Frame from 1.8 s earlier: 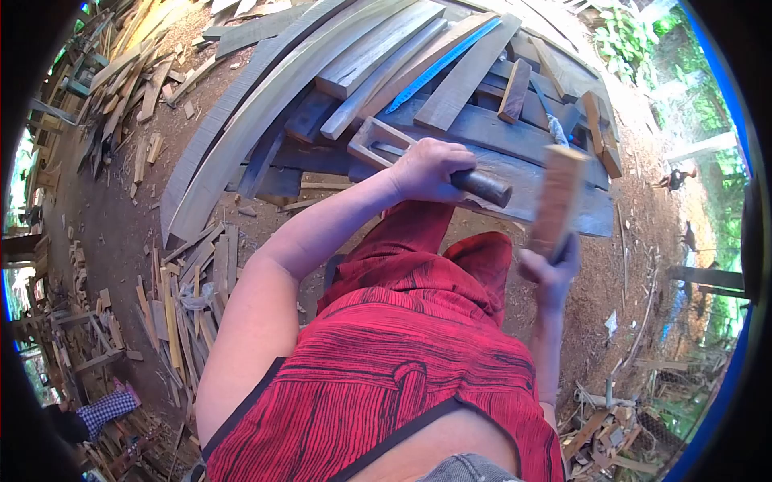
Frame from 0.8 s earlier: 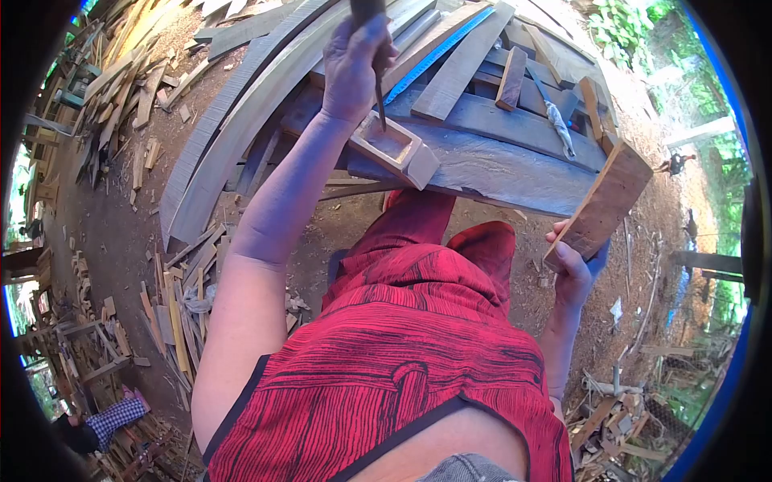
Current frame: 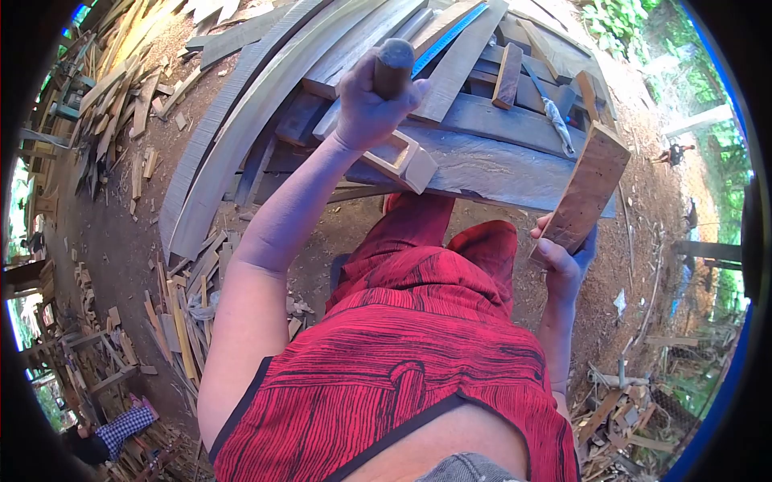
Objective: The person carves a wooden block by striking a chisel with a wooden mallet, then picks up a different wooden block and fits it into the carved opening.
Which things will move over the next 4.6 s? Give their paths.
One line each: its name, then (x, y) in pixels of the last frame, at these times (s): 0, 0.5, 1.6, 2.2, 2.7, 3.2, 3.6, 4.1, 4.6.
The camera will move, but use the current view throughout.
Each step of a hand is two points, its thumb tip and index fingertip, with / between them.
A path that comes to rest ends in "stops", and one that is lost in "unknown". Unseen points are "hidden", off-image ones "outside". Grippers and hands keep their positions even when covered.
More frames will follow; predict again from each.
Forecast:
chisel with dark wooden handle: (390, 82) (419, 108) (380, 73) (368, 68) (357, 78) (353, 76) (353, 72) (343, 81) (352, 94)
solid wooden block mallet: (584, 193) (652, 202) (465, 32) (506, 31) (396, 43) (361, 31) (385, 26) (409, 27) (369, 61)
left hand: (423, 89)/(404, 76) (451, 118)/(441, 92) (416, 80)/(399, 67) (406, 66)/(389, 62) (390, 58)/(376, 59) (376, 57)/(364, 56) (376, 55)/(364, 55) (371, 60)/(354, 63) (370, 74)/(363, 75)
right hand: (544, 242)/(565, 207) (562, 197)/(598, 141) (494, 102)/(504, 46) outside (396, 102)/(403, 56) (447, 67)/(439, 24) (427, 40)/(428, 4) (400, 82)/(413, 38) (419, 127)/(425, 55)

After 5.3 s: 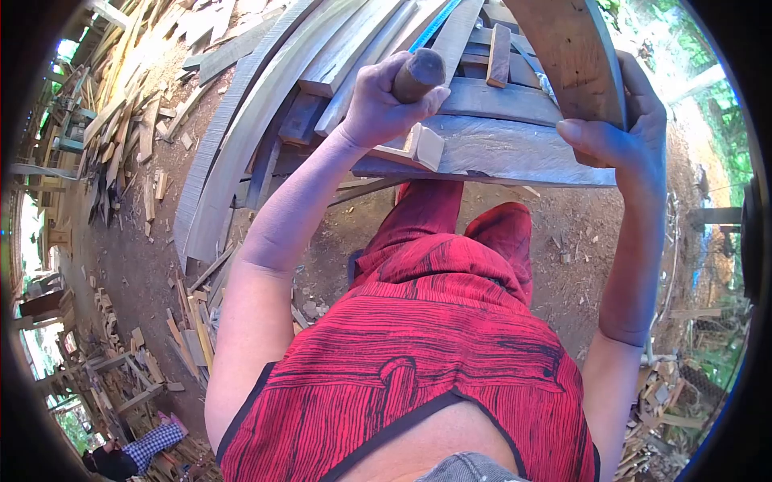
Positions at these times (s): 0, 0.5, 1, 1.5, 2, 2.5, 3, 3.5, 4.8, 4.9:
chisel with dark wooden handle: (409, 89) (408, 82) (402, 84) (401, 69) (410, 77) (418, 84) (375, 59) (378, 56) (377, 66) (374, 66)
solid wooden block mallet: (569, 54) (475, 49) (485, 40) (541, 50) (572, 61) (465, 62) (490, 59) (520, 77) (547, 66) (550, 60)
left hand: (443, 96)/(430, 80) (446, 88)/(432, 71) (437, 90)/(424, 79) (441, 73)/(422, 63) (442, 83)/(428, 66) (449, 91)/(441, 74) (406, 50)/(390, 49) (407, 41)/(388, 39) (413, 55)/(382, 41) (406, 54)/(377, 41)
right hand: (567, 125)/(571, 60) (489, 117)/(496, 68) (502, 116)/(508, 51) (527, 100)/(543, 46) (539, 80)/(564, 42) (509, 134)/(520, 84) (500, 136)/(507, 80) (521, 141)/(533, 97) (532, 111)/(547, 58) (517, 93)/(533, 37)

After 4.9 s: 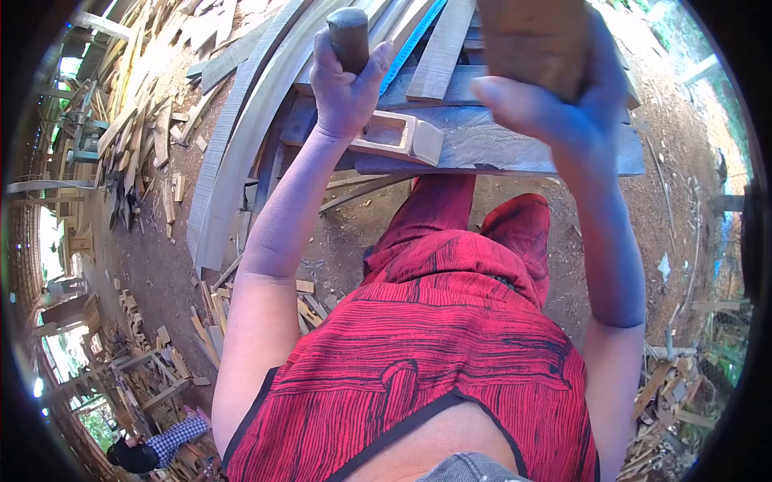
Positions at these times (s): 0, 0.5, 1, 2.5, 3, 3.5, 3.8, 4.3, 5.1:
chisel with dark wooden handle: (355, 66) (351, 68) (324, 76) (351, 59) (373, 75) (349, 68) (328, 67) (357, 63) (327, 72)
solid wooden block mallet: (534, 42) (368, 36) (370, 18) (528, 37) (413, 45) (445, 21) (396, 34) (496, 35) (329, 31)
left hand: (388, 50)/(355, 39) (392, 58)/(364, 41) (349, 54)/(321, 45) (384, 45)/(359, 39) (409, 72)/(392, 52) (374, 54)/(354, 43) (349, 43)/(334, 41) (385, 53)/(372, 43) (355, 47)/(334, 42)
right hand: (493, 88)/(514, 16) (450, 116)/(448, 43) (343, 31)/outside (494, 39)/outside (478, 108)/(479, 40) (439, 93)/(441, 17) (451, 101)/(457, 47) (437, 91)/outside (393, 100)/(412, 34)

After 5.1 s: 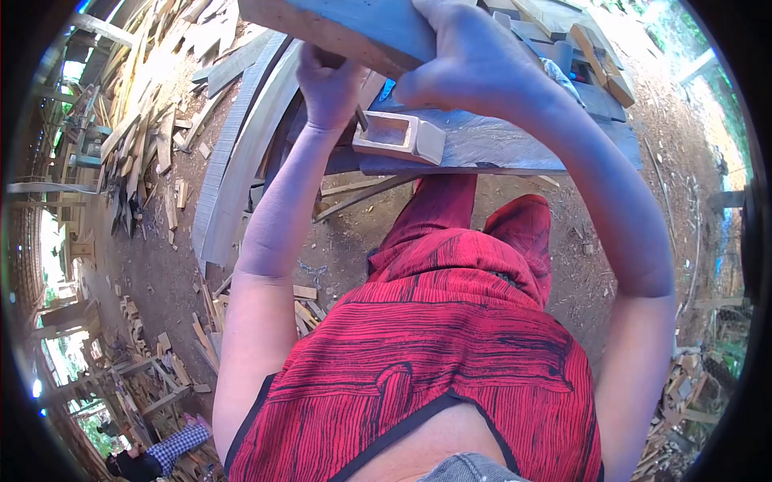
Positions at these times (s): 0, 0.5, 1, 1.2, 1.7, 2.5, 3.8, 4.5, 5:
chisel with dark wooden handle: (337, 70) (318, 74) (316, 75) (316, 82) (311, 78) (315, 76) (319, 80) (339, 82) (361, 72)
solid wooden block mallet: (344, 27) (274, 9) (272, 21) (271, 25) (273, 18) (275, 7) (296, 20) (340, 37) (497, 50)
left hand: (363, 46)/(343, 41) (338, 46)/(323, 43) (329, 46)/(312, 48) (310, 46)/(291, 47) (319, 51)/(302, 50) (329, 50)/(310, 49) (335, 54)/(318, 55) (360, 60)/(344, 60) (392, 57)/(375, 47)
right hand: (401, 87)/(416, 32) (366, 67)/outside outside (371, 72)/(358, 19) (254, 1)/outside (345, 24)/outside (386, 54)/(389, 19) (405, 85)/(416, 21) (471, 104)/(506, 29)

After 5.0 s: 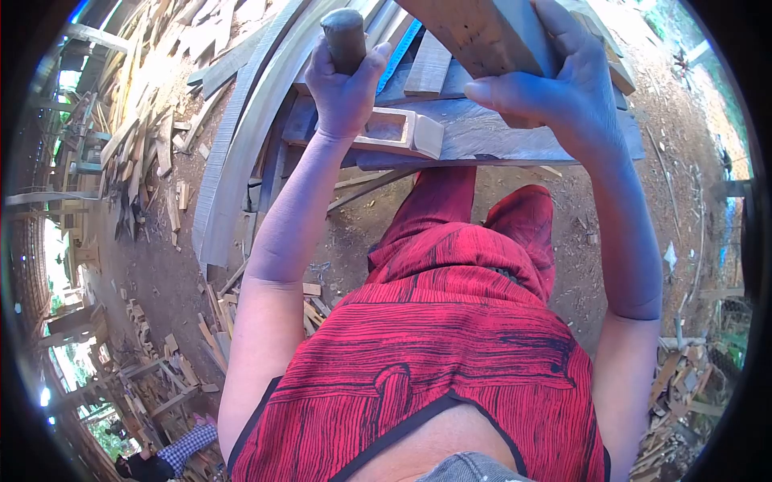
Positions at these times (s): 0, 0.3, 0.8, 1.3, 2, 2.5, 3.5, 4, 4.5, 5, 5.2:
chisel with dark wooden handle: (350, 66) (360, 67) (370, 66) (346, 63) (347, 68) (348, 71) (376, 60) (487, 124) (585, 213) (598, 250) (566, 232)
solid wooden block mallet: (485, 36) (492, 36) (399, 35) (399, 19) (404, 40) (519, 99) (515, 100) (513, 111) stops
left hand: (381, 50)/(363, 41) (395, 55)/(373, 43) (405, 58)/(386, 48) (379, 52)/(363, 42) (367, 52)/(354, 43) (381, 62)/(362, 59) (429, 102)/(414, 93) (459, 110)/(468, 91) (566, 220)/(567, 203) (635, 298)/(659, 282) unknown
right hand: (459, 94)/(494, 14) (469, 95)/(497, 11) (458, 92)/(461, 27) (442, 85)/(440, 7) (470, 123)/(495, 67) (522, 140)/(544, 125) (511, 143)/(539, 123) (537, 182)/(563, 165) (599, 249)/(608, 220) (561, 277)/(564, 267) (555, 280)/(552, 274)

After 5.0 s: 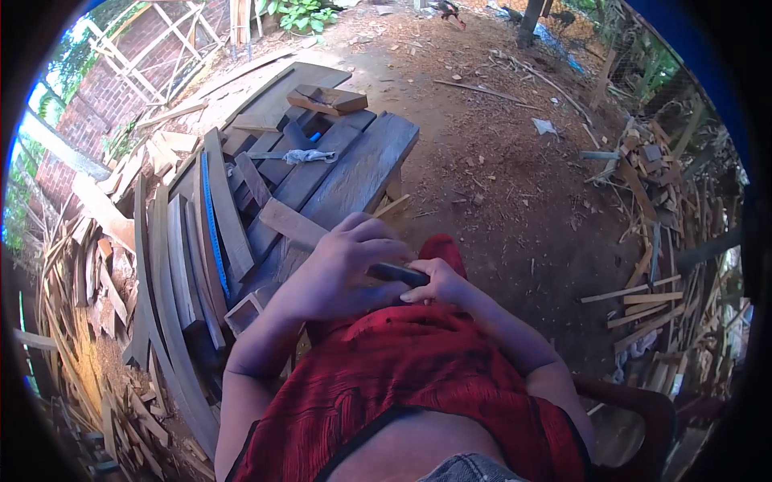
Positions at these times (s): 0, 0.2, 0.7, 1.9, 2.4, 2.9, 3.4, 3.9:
chisel with dark wooden handle: (384, 271) (393, 262) (405, 267) (414, 261) (429, 248) stops
hollowed-out wooden block: (249, 312) (249, 312) (249, 312) (249, 312) (249, 312) (254, 309) (271, 272) (270, 273)
left hand: (396, 289)/(408, 255) outside outside outside (312, 334)/(296, 300) (247, 338)/(226, 306) (275, 296)/(247, 274) (270, 307)/(260, 289)
right hand: (407, 297)/(408, 286) (419, 296)/(417, 292) (425, 294)/(422, 290) (431, 288)/(427, 287) (438, 275)/(427, 272) (434, 271)/(424, 270) stops

